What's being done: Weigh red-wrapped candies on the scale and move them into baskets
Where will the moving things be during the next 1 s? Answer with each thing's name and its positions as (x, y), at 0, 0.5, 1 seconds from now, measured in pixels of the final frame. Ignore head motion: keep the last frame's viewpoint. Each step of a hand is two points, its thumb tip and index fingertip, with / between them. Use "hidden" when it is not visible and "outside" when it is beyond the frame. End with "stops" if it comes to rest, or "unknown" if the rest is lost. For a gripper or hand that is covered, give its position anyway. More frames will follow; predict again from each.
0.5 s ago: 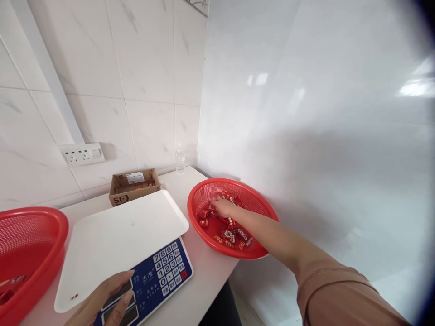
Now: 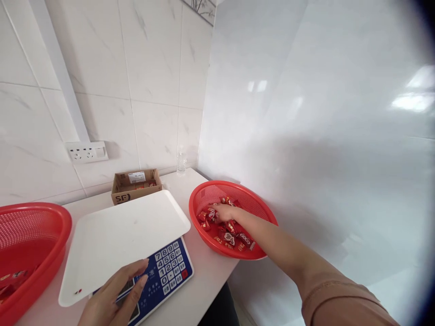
bunch of red-wrapped candies: (213, 214) (211, 203) (171, 208)
left hand: (143, 280)/(143, 268) (124, 287)/(126, 273) (122, 290)/(128, 277)
right hand: (212, 215)/(210, 209) (213, 201)/(214, 199) (164, 209)/(163, 203)

